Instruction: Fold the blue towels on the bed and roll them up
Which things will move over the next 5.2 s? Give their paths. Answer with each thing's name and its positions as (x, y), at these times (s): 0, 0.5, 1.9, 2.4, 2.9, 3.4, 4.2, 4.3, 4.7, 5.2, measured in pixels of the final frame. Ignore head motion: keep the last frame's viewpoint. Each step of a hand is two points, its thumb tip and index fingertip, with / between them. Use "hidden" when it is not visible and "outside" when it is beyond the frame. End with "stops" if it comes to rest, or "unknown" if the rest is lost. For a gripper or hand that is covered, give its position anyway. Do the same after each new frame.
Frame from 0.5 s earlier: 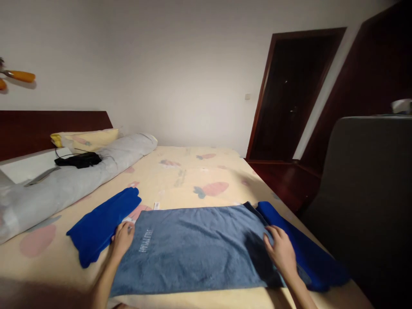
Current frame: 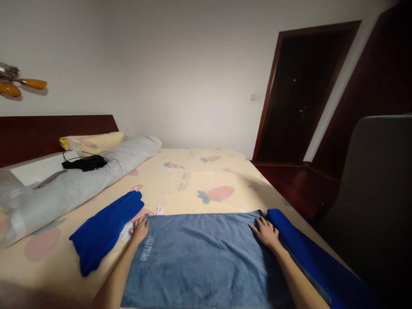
gray-blue towel with white lettering: (203, 259) (201, 250) (202, 255) stops
left hand: (145, 223)/(147, 217) (144, 212)/(142, 206) (126, 262)/(124, 252) (180, 252)/(181, 236) (163, 225)/(163, 216) (157, 220)/(156, 212) (165, 223)/(164, 214) (167, 223)/(166, 214) (203, 240)/(202, 227) (172, 256)/(172, 239)

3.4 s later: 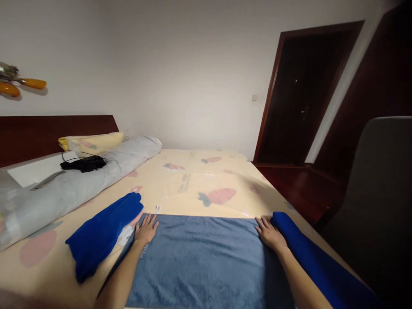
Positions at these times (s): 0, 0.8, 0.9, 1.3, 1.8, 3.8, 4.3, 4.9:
gray-blue towel with white lettering: (205, 260) (205, 260) (205, 260) (205, 260) (205, 260) (201, 249) (202, 249) (198, 253)
left hand: (157, 223)/(155, 215) (165, 226)/(164, 217) (166, 227)/(166, 216) (204, 244)/(203, 231) (171, 261)/(171, 243) (200, 196)/(196, 200) (200, 198)/(197, 201) (193, 178)/(191, 178)
right hand: (257, 227)/(257, 218) (246, 231)/(249, 220) (241, 230)/(244, 220) (214, 247)/(214, 233) (232, 260)/(234, 242) unknown

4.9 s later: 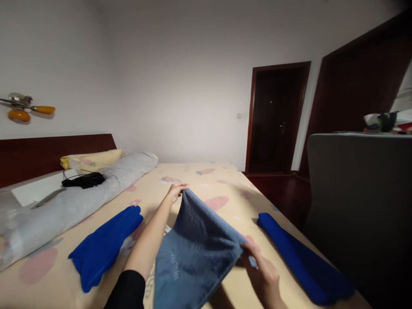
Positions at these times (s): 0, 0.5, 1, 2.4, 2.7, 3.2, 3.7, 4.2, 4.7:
gray-blue towel with white lettering: (196, 251) (204, 220) (201, 211) (195, 189) (198, 226) (200, 259) (199, 254) stops
left hand: (190, 186)/(187, 187) (165, 180)/(164, 178) (161, 184)/(157, 181) (162, 173)/(162, 175) (165, 234)/(162, 238) (155, 291)/(156, 293) (188, 269)/(186, 252) (181, 258)/(187, 240) (185, 235)/(185, 226)
right hand: (243, 251)/(237, 246) (246, 184)/(242, 183) (232, 177)/(233, 175) (224, 168)/(225, 171) (233, 231)/(236, 237) (243, 290)/(244, 297) (202, 273)/(204, 256) (199, 251)/(199, 238) (209, 233)/(211, 224)

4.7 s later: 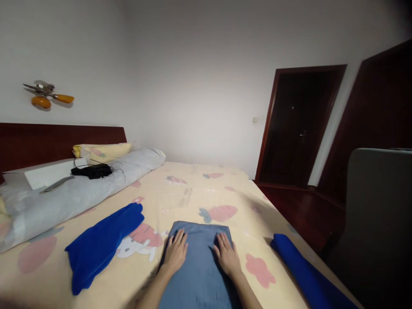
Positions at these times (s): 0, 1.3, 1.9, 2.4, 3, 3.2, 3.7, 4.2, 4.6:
gray-blue towel with white lettering: (200, 264) (199, 273) (199, 272) (199, 269) (199, 269) (198, 267) (199, 264) (198, 259) (198, 264)
left hand: (186, 244)/(187, 233) outside/(164, 302) outside/(155, 308) (147, 288)/(157, 271) outside/(177, 286) (155, 305)/(170, 286) (157, 287)/(162, 274) (162, 267)/(161, 267) (160, 266)/(160, 256)
right hand: (212, 246)/(216, 235) outside outside (248, 303)/(239, 290) outside/(228, 293) outside/(232, 298) (242, 293)/(238, 283) (240, 279)/(240, 285) (240, 279)/(240, 279)

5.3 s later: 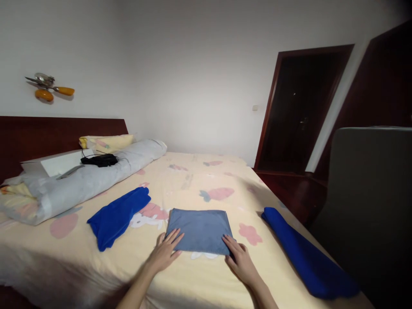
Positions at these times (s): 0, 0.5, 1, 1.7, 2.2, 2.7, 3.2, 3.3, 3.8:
gray-blue towel with white lettering: (198, 231) (200, 235) (199, 243) (197, 241) (196, 233) (196, 232) (198, 221) (203, 218) (221, 241)
left hand: (178, 251)/(185, 234) (168, 249)/(174, 242) (174, 243)/(180, 230) (163, 258)/(175, 245) (167, 233)/(171, 224) (174, 245)/(178, 227) (174, 242)/(178, 233) (187, 249)/(188, 241) (215, 290)/(211, 257)
right hand: (229, 255)/(222, 238) (236, 249)/(232, 245) (222, 245)/(220, 235) (231, 251)/(226, 240) (224, 227)/(222, 218) (218, 238)/(215, 223) (223, 209)/(218, 204) (221, 199)/(215, 191) (223, 206)/(217, 199)

